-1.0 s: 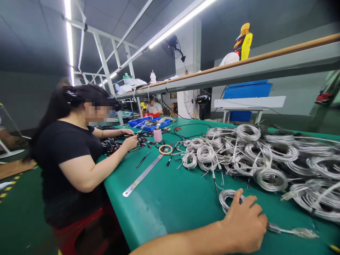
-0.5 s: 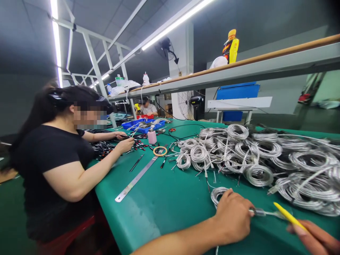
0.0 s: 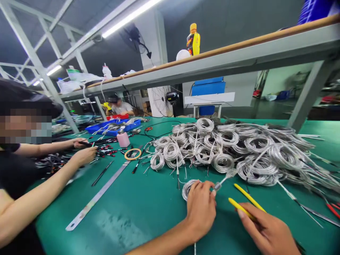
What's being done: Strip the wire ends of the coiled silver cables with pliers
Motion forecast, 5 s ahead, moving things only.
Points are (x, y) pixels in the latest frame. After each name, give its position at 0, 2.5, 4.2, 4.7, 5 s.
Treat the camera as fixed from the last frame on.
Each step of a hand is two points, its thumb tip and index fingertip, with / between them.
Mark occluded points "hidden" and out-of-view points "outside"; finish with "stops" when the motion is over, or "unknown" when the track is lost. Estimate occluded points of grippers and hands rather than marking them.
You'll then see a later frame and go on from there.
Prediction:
coiled silver cable: (193, 191) (200, 196) (201, 199) stops
left hand: (211, 193)/(217, 189) (223, 211)/(228, 213) (228, 216)/(225, 216) (233, 220)/(227, 217) (231, 217)/(230, 218)
right hand: (240, 213)/(235, 214) (235, 216)/(227, 197) unknown

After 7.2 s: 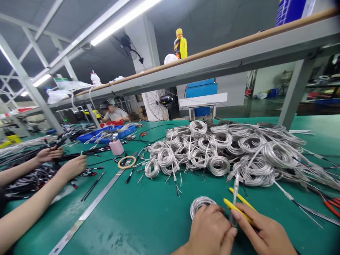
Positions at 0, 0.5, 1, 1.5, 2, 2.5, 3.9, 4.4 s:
yellow-handled pliers: (251, 215) (251, 214) (250, 213) (255, 214) (253, 222) (250, 215) (256, 216) (254, 220)
left hand: (234, 233)/(230, 234) (239, 238)/(231, 234) (225, 229)/(229, 227) (223, 213)/(231, 223) (221, 211)/(229, 210) (226, 215)/(230, 231) (225, 215)/(235, 224) (228, 217)/(241, 223)

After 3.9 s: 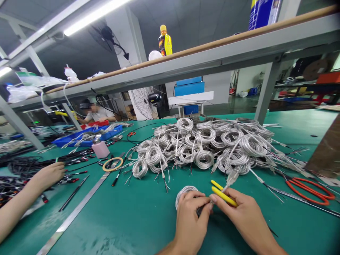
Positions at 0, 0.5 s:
right hand: (212, 196)/(220, 205) (216, 206)/(209, 199)

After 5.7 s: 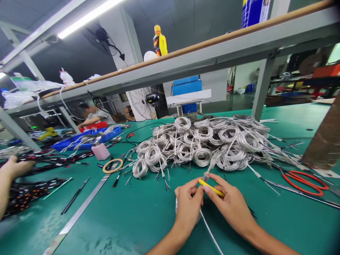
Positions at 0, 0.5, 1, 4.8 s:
yellow-handled pliers: (220, 193) (222, 185) (222, 187) hidden
right hand: (205, 186)/(203, 176) (209, 176)/(205, 180) (210, 182)/(206, 175) unknown

